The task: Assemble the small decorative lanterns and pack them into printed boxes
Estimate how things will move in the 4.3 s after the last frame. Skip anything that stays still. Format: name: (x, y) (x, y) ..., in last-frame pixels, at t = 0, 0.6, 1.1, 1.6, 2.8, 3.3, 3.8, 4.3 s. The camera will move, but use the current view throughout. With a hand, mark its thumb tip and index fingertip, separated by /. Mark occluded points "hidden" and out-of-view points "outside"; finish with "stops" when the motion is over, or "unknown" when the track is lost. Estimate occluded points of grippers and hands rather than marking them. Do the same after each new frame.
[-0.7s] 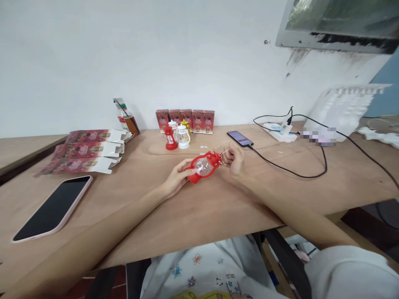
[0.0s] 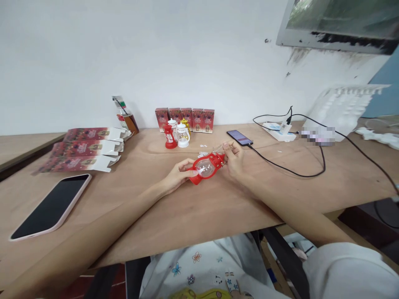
red lantern with clear globe: (206, 168) (205, 169) (206, 169) (206, 169) (205, 172) (205, 166) (207, 158) (207, 158)
red printed lantern box: (85, 149) (85, 149) (85, 149) (85, 149) (85, 149) (85, 149) (72, 147) (72, 151)
left hand: (200, 173)/(197, 167) (198, 173)/(196, 168) (198, 174)/(197, 167) (199, 173)/(197, 167) (206, 184)/(205, 169) (195, 181)/(199, 162) (114, 147)/(116, 136) (124, 152)/(115, 143)
right hand: (225, 142)/(228, 152) (222, 143)/(228, 153) (220, 145)/(225, 154) (219, 144)/(224, 154) (222, 174)/(211, 160) (199, 172)/(202, 145) (201, 182)/(197, 174) (201, 184)/(194, 180)

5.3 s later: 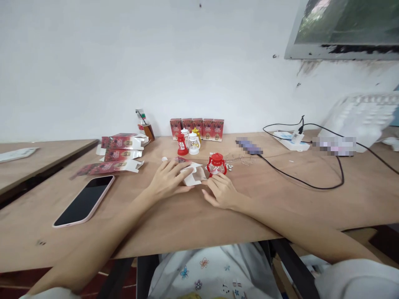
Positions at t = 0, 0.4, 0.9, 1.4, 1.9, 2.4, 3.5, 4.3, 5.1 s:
red printed lantern box: (185, 171) (186, 174) (187, 176) (184, 179) (181, 182) (180, 184) (183, 184) (185, 183) (189, 182)
left hand: (191, 185)/(191, 171) (193, 189)/(197, 177) (197, 193)/(201, 181) (197, 194)/(198, 182) (193, 192)/(196, 183) (195, 197)/(196, 189) (199, 196)/(204, 181) (192, 191)/(198, 179) (196, 201)/(200, 191)
right hand: (203, 190)/(200, 184) (207, 187)/(205, 188) (210, 182)/(202, 178) (207, 183)/(204, 176) (208, 188)/(201, 186) (199, 197)/(202, 187) (200, 192)/(207, 184) (201, 192)/(205, 181) (200, 203)/(196, 176)

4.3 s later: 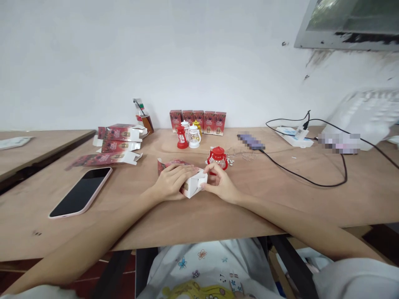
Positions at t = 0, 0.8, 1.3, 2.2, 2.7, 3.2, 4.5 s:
red lantern with clear globe: (218, 158) (218, 158) (218, 158) (217, 162) (209, 155) (196, 146) (203, 159)
red printed lantern box: (184, 177) (187, 176) (192, 161) (187, 169) (195, 173) (202, 177) (207, 181)
left hand: (191, 185)/(198, 173) (195, 195)/(200, 185) unknown
right hand: (201, 186)/(205, 175) (199, 197)/(196, 170) (204, 190)/(197, 187) (213, 165)/(224, 141) unknown

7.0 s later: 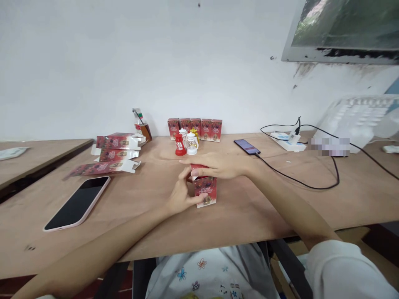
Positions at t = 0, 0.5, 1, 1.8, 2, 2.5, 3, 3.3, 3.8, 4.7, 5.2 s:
red printed lantern box: (205, 187) (206, 186) (202, 184) (228, 133) (227, 131) stops
left hand: (206, 194)/(194, 166) (208, 191)/(185, 156) (208, 200)/(202, 165) (207, 203)/(211, 185) unknown
right hand: (192, 175)/(179, 167) (196, 180)/(183, 167) (208, 191)/(193, 160) (231, 137)/(233, 123) (231, 134)/(231, 121) (226, 139)/(231, 121) (222, 138)/(226, 135) (216, 144)/(218, 142) (214, 142)/(216, 139) (204, 132)/(200, 131) (196, 149)/(193, 140)

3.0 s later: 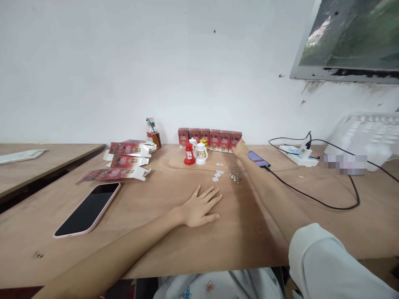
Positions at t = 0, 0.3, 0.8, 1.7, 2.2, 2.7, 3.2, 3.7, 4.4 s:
white lantern with clear globe: (201, 154) (201, 154) (201, 154) (201, 154) (204, 157) (199, 182) (196, 178) (205, 187) (208, 191)
right hand: (230, 148)/(234, 145) (224, 154)/(225, 152) (222, 152)/(223, 149) (214, 142)/(209, 141) (206, 158)/(203, 150) (207, 210)/(206, 203) (248, 180)/(241, 174) (241, 179)/(236, 177) (240, 178)/(236, 179)

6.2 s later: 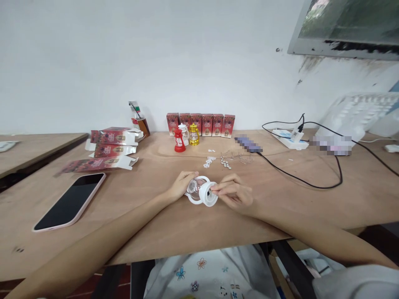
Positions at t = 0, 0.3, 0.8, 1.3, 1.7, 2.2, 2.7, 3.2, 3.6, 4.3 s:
white lantern with clear globe: (201, 190) (201, 191) (197, 184) (196, 186) (200, 182) (205, 182) (205, 179) (204, 180) (205, 181) (206, 183)
silver button battery: hidden hidden hidden (228, 165) (220, 166) (210, 178) hidden hidden hidden hidden
silver button battery: hidden hidden hidden hidden hidden hidden hidden (224, 167) (223, 161) (211, 179)
left hand: (202, 172)/(201, 185) (202, 175)/(199, 186) (195, 171)/(192, 179) (195, 170)/(189, 179) (201, 167)/(196, 176) (205, 166)/(203, 176) stops
right hand: (216, 194)/(217, 195) (216, 194)/(217, 197) (229, 167)/(225, 167) (230, 167)/(228, 166) (223, 170)/(220, 170) (215, 181)/(212, 179) (229, 160)/(227, 160) (224, 167)/(225, 169) (225, 163)/(223, 164) (217, 178)/(214, 180)

